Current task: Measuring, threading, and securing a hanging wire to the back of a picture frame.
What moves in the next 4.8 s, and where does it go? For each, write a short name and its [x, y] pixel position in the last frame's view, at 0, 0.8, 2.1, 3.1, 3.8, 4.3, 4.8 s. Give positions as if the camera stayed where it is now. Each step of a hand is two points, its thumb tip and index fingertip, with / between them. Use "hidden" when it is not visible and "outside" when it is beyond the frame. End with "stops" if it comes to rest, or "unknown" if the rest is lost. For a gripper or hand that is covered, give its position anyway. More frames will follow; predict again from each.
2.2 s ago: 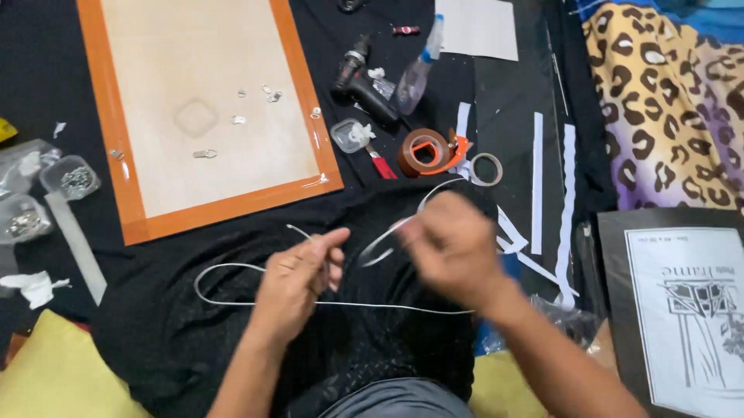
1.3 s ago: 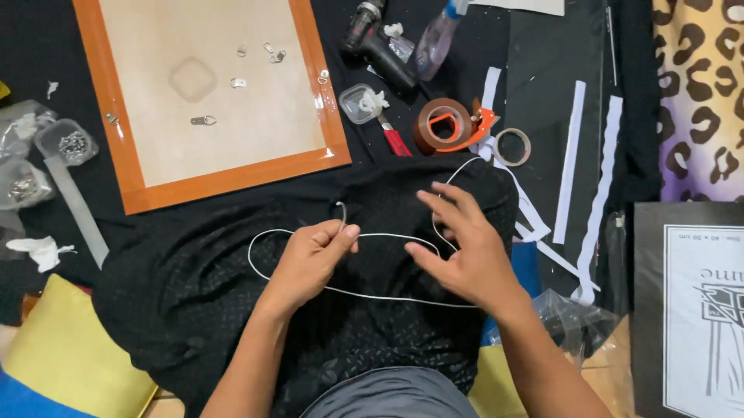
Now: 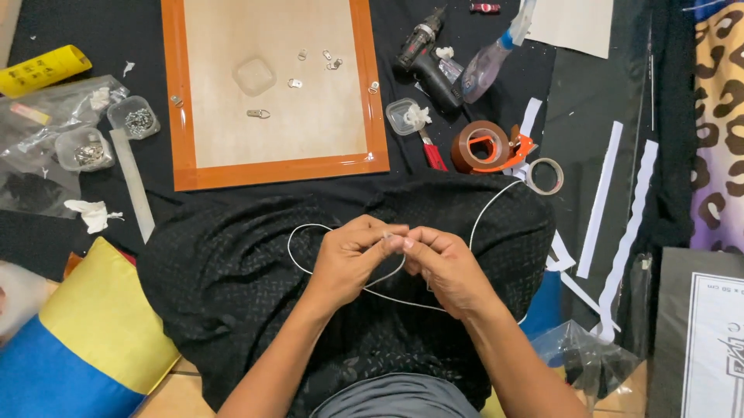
white hanging cord: [384, 276] [208, 135] [289, 190] [288, 206] [251, 192] [293, 183] [273, 165]
left hand: [400, 240]/[402, 221] outside [103, 205]/[101, 199] [281, 223]/[271, 205] [5, 207]/outside [314, 166]/[226, 152] [327, 173]/[331, 176]
right hand: [403, 236]/[397, 246] [455, 104]/[467, 120] [434, 81]/[442, 73] [294, 227]/[298, 220] [427, 77]/[408, 83] [338, 160]/[324, 147] [334, 172]/[337, 175]

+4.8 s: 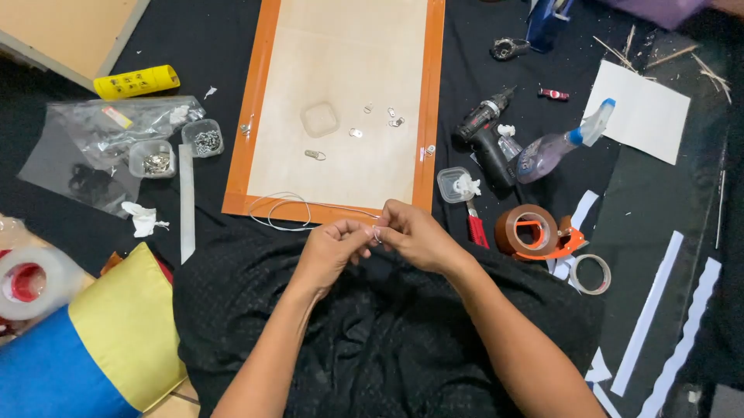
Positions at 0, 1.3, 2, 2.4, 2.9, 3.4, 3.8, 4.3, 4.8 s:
white hanging cord: [320, 209] [343, 217] [345, 217] [345, 217] [345, 190] [380, 202] [384, 203] [386, 203] [389, 199]
left hand: [369, 228]/[372, 230] [429, 152]/[424, 152] [425, 147]/[423, 147] [423, 146]/[420, 152] [410, 147]/[407, 147] [401, 161]/[404, 157] [400, 163]/[397, 166] [398, 153]/[393, 161] [406, 156]/[412, 160]
right hand: [377, 228]/[379, 232] [435, 149]/[432, 149] [434, 147]/[430, 146] [441, 148]/[435, 147] [437, 156]/[434, 158] [434, 147]/[431, 152] stops

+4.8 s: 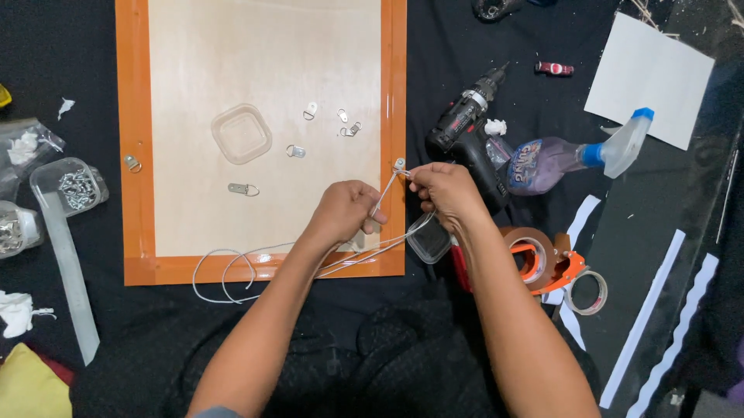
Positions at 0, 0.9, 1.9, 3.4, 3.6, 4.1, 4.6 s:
white hanging cord: [355, 255] [359, 257] [360, 253] [496, 268] outside hidden outside
left hand: [372, 196]/[381, 197] [377, 187]/[374, 184] [388, 202]/[380, 206] [424, 219]/[434, 213] [537, 391]/[560, 382] unknown
right hand: [411, 179]/[406, 179] [407, 181]/[405, 184] [410, 179]/[408, 181] outside/[507, 373] unknown

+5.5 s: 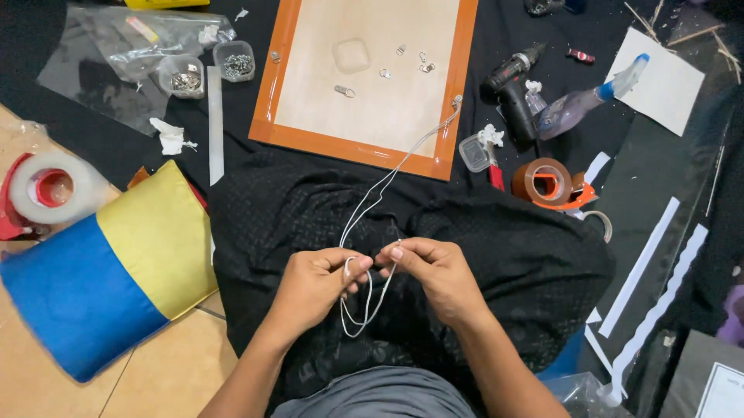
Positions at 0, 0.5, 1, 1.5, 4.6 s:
white hanging cord: [352, 238] [348, 238] [356, 226] [356, 221] [265, 191]
left hand: [371, 267]/[370, 267] [389, 293]/[380, 305] [392, 270]/[396, 255] [392, 271]/[398, 262] [270, 284]/[257, 306]
right hand: [392, 251]/[381, 251] [378, 263]/[371, 261] [388, 266]/[390, 281] [380, 282]/[383, 294] [448, 110]/[446, 112]

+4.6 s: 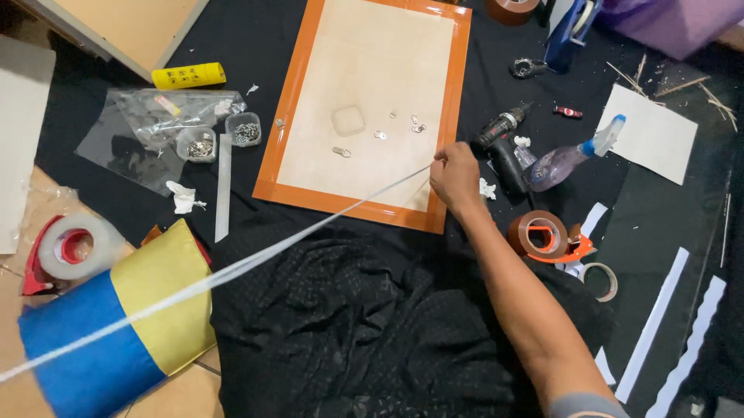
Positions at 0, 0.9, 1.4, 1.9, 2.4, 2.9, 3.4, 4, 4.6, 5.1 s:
white hanging cord: [250, 262] [356, 227] [371, 173] [364, 166] [350, 157] [352, 159] [363, 163] [381, 203] [328, 140] [342, 146]
clear square plastic lid: [348, 120] [348, 120] [348, 120] [348, 120] [348, 120] [348, 120] [348, 120] [348, 120] [347, 118] [346, 102]
left hand: [202, 386]/[194, 405] [307, 136]/[306, 138] [282, 130]/[281, 131] [281, 126]/[278, 123] [279, 126]/[276, 122] [286, 127]/[276, 130] [285, 131]/[288, 137] [289, 136]/[288, 144] [303, 164]/[303, 171] [307, 158]/[305, 166]
right hand: [437, 171]/[436, 173] [330, 143]/[332, 140] [288, 112]/[283, 112] [283, 115]/[280, 115] [278, 117]/[279, 117] [278, 121]/[278, 118] [280, 123]/[274, 125] [269, 116]/[274, 114] [358, 134]/[359, 124] [359, 127]/[358, 124]

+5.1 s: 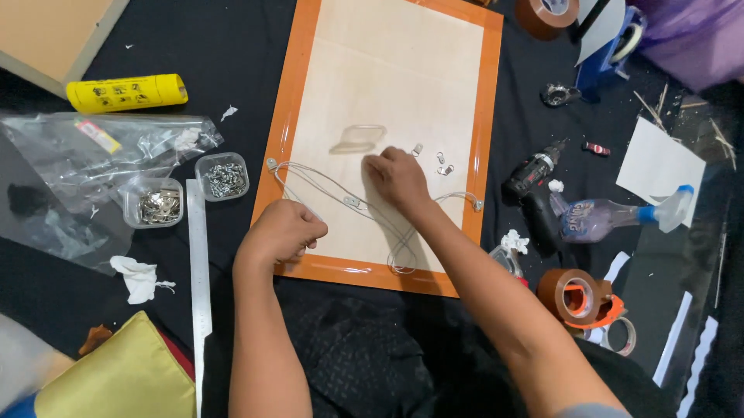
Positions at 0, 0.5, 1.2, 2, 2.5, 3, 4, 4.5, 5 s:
white hanging cord: [370, 215] [333, 193] [368, 210] [377, 180] [392, 197] [398, 203] [403, 201] [397, 202] [391, 200]
clear square plastic lid: [359, 137] [374, 119] stops
long metal D-ring hanger: [355, 203] [358, 206] [381, 114] stops
left hand: [325, 236]/[318, 239] [327, 224]/[321, 230] [330, 231]/[325, 234] [325, 193]/[316, 185] [351, 193]/[354, 171] [342, 193]/[339, 187] [360, 196]/[360, 190] [359, 199]/[360, 196] [380, 225]/[386, 208]
right hand: [375, 170]/[372, 164] [361, 213]/[361, 209] [395, 149]/[421, 136] [420, 244]/[415, 250] [480, 227]/[476, 230] [490, 229]/[486, 233] [489, 222]/[490, 214] [452, 228]/[453, 228] [425, 206]/[410, 188]

